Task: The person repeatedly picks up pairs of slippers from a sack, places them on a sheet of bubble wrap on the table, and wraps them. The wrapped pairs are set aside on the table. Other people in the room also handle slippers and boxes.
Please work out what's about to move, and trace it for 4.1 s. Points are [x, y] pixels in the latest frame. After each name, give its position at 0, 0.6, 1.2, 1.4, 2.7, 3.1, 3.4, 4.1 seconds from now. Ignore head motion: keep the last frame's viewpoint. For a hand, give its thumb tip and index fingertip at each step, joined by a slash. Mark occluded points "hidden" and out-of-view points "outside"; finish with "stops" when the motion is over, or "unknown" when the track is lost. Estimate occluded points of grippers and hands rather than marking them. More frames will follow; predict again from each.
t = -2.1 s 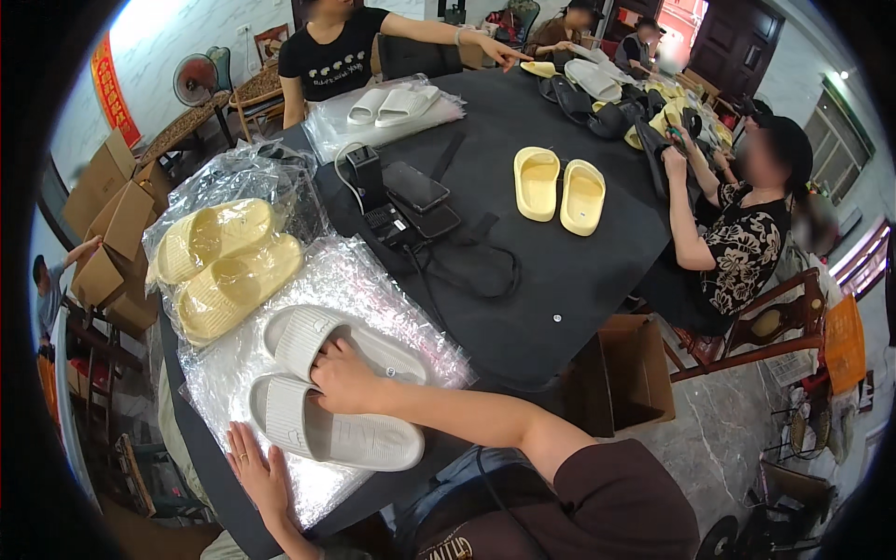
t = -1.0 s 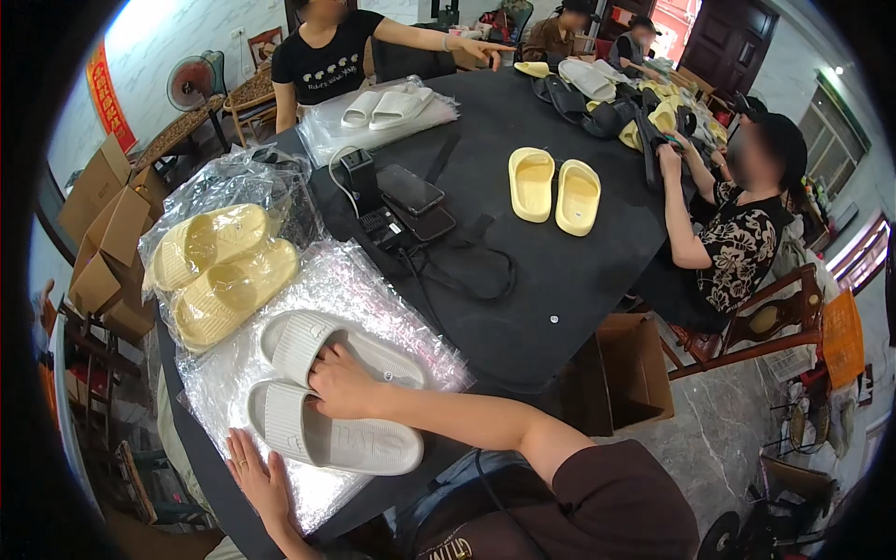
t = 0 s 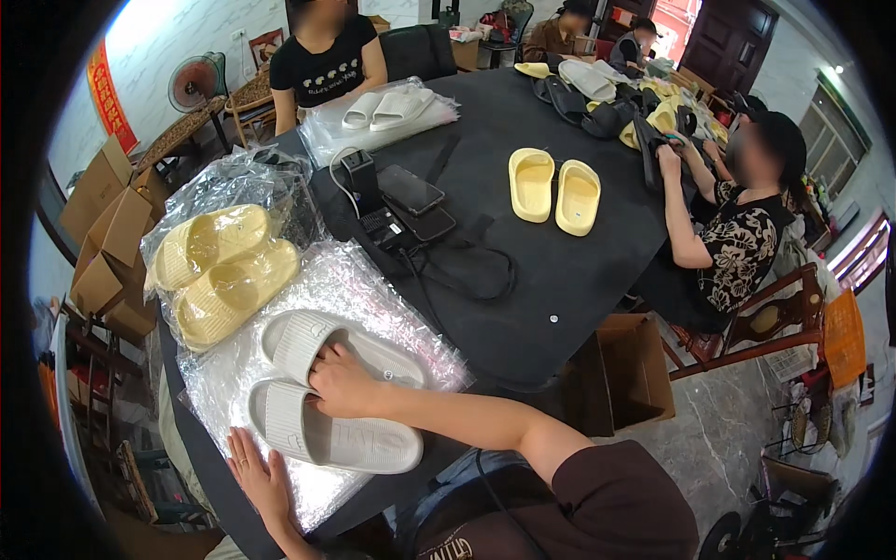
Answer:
pair of light gray slippers: [337, 393] [338, 394] [338, 394] [338, 394] [338, 392] [337, 392] [339, 391] [358, 371]
right hand: [317, 407]/[313, 378] [317, 404]/[315, 378] [318, 405]/[314, 378] [316, 404]/[315, 378] [317, 402]/[315, 377] [319, 404]/[314, 376] [317, 403]/[311, 375] [350, 372]/[351, 355]

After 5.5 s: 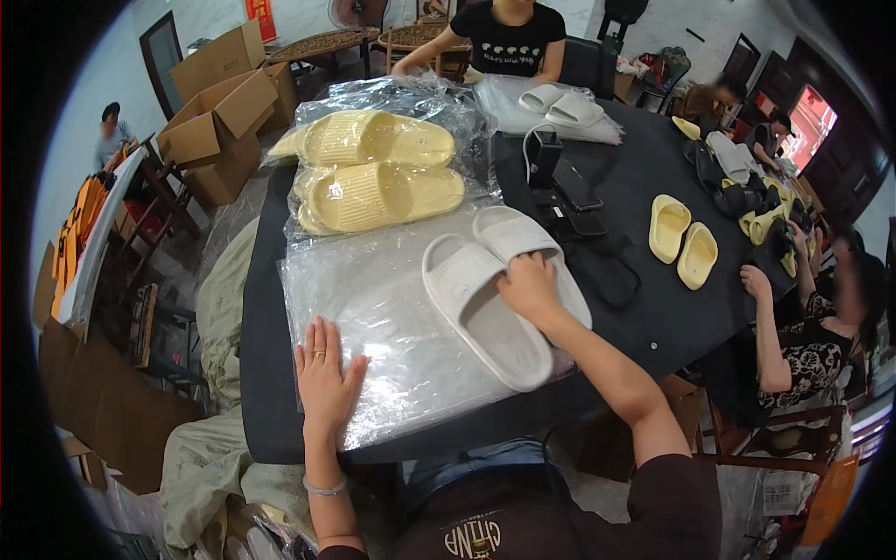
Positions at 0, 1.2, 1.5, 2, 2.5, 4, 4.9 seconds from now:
pair of light gray slippers: [501, 294] [675, 240] stops
right hand: [502, 279]/[511, 270] [390, 288]/[382, 275] [379, 285]/[375, 280] stops

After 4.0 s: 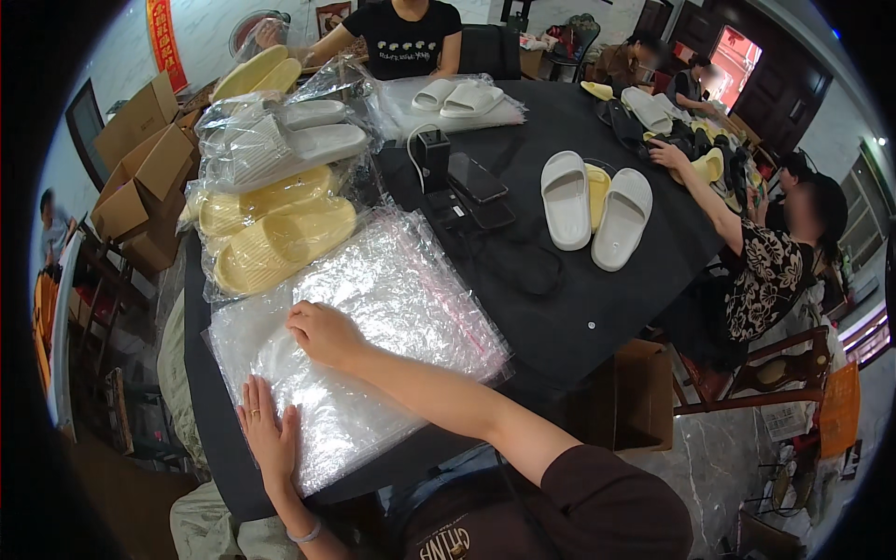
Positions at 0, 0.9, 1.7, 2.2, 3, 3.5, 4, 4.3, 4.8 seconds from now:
right hand: [299, 332]/[294, 328] [298, 332]/[294, 328] [299, 332]/[295, 329] [299, 331]/[294, 328] [296, 331]/[293, 329] [296, 306]/[292, 288] [374, 231]/[406, 199] [299, 319]/[309, 323] [308, 315]/[315, 299]

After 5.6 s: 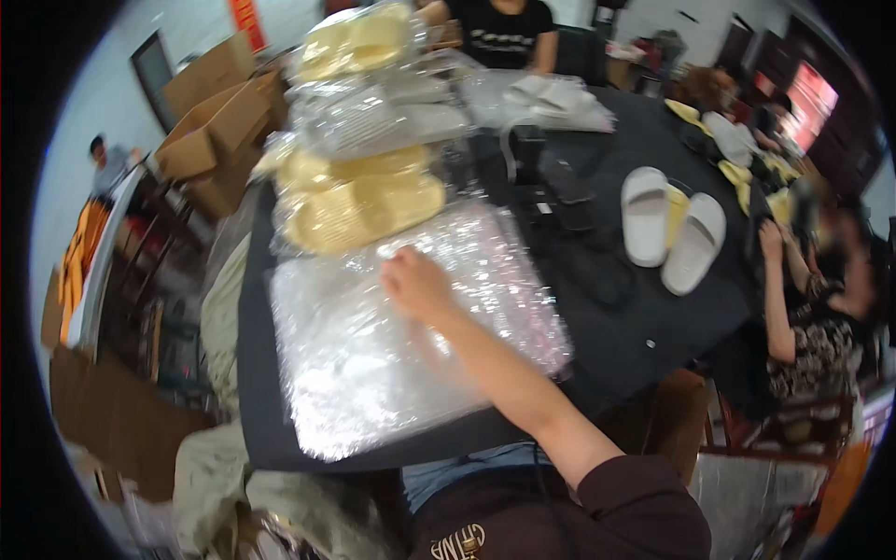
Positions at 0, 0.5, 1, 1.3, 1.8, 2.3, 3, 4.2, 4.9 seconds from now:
pair of black slippers: hidden [315, 542] outside [212, 460] [411, 338] [414, 336] [419, 323] [459, 247] [419, 327]
clear plastic bag: hidden [315, 542] outside [213, 465] [404, 338] [406, 340] [406, 325] [479, 210] [448, 316]
left hand: [282, 550]/outside [310, 546]/[302, 550] unknown
right hand: [389, 280]/[389, 273] [399, 271]/[396, 258] [400, 270]/[398, 258] [398, 243]/[400, 245] [494, 225]/[513, 205] [478, 270]/[488, 258] [478, 230]/[483, 230] [469, 369]/[462, 319] [426, 476]/[429, 468]

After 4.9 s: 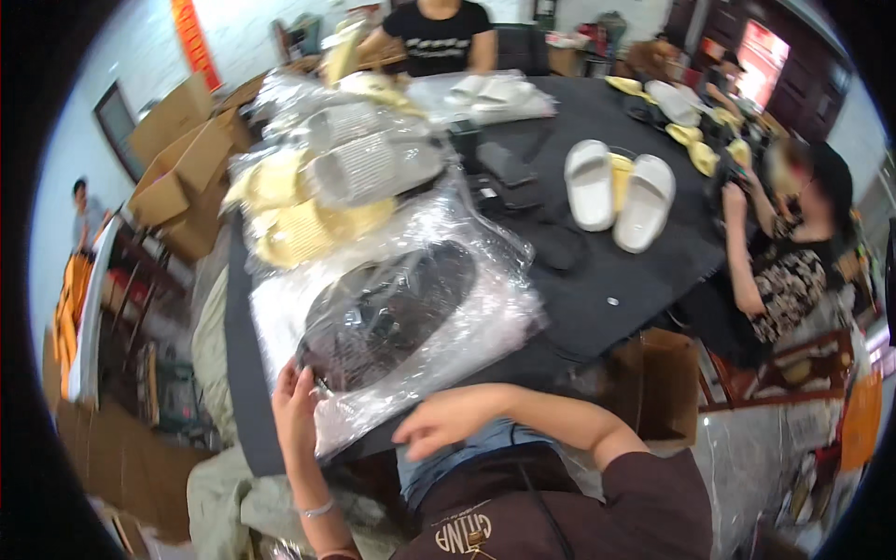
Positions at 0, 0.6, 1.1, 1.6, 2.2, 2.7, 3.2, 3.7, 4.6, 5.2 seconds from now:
pair of black slippers: [385, 316] [388, 333] [384, 338] [411, 322] [571, 114] [334, 371] [467, 279] [585, 219] [649, 206] [605, 206]
clear plastic bag: [409, 301] [403, 319] [396, 321] [383, 320] [376, 324] [390, 305] [385, 329] [385, 316] [357, 282] [379, 334]
left hand: [304, 374]/[302, 358] [298, 372]/[291, 357] [303, 305]/[305, 326] [260, 308]/[267, 318] [270, 322]/[261, 303] [320, 362]/[306, 336] [312, 326]/[282, 305] [268, 295]/[255, 283] [357, 426]/[358, 423] [343, 437]/[346, 440]
right hand: [405, 448]/[410, 444] [479, 278]/[458, 282] [395, 338]/[377, 291] [398, 331]/[418, 309] [608, 123]/[580, 118] [306, 361]/[319, 352] [455, 252]/[468, 250] [605, 208]/[591, 202] [664, 225]/[647, 214] [633, 206]/[611, 195]

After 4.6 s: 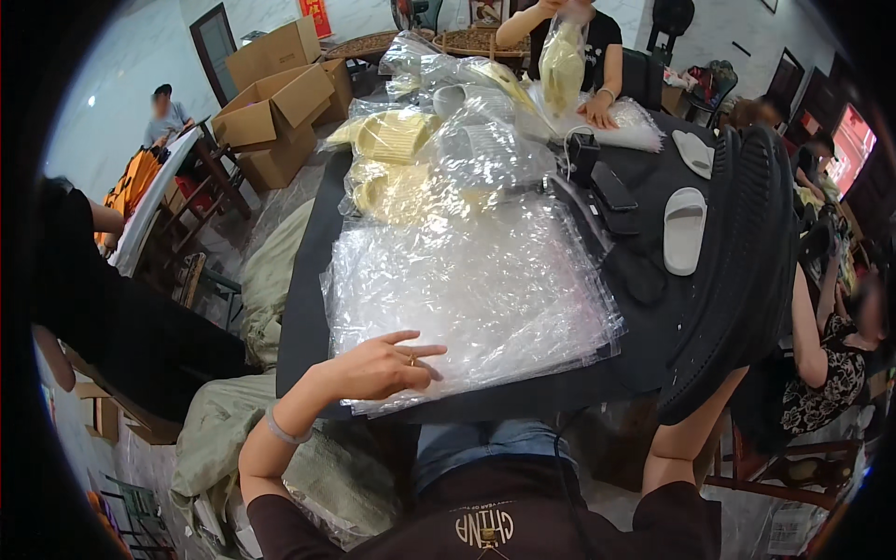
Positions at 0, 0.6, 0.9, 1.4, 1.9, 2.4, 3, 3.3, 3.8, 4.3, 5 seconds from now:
pair of black slippers: [735, 266] [703, 254] [575, 275] [454, 318] [506, 302] [507, 303] [506, 303] [556, 298] [452, 306] [521, 290] [483, 314]
clear plastic bag: [462, 252] [470, 308] [448, 308] [448, 308] [473, 300] [475, 303] [467, 302] stops
left hand: [416, 390]/[418, 387] [396, 397]/[399, 400] [384, 384]/[402, 377] [407, 325]/[403, 289] [372, 268]/[356, 247] [342, 229]/[342, 238] [400, 294]/[386, 263] [411, 305]/[392, 275] [408, 318]/[401, 283] [409, 309]/[389, 277] [396, 312]/[377, 280]
right hand: [744, 287]/[731, 272] [726, 261]/[708, 245] [619, 263]/[605, 240] [440, 295]/[455, 284] [497, 280]/[513, 272] [498, 282]/[513, 276] [498, 281]/[515, 275] [552, 267]/[566, 264] [432, 285]/[447, 277] [512, 264]/[530, 260] [645, 237]/[647, 234]

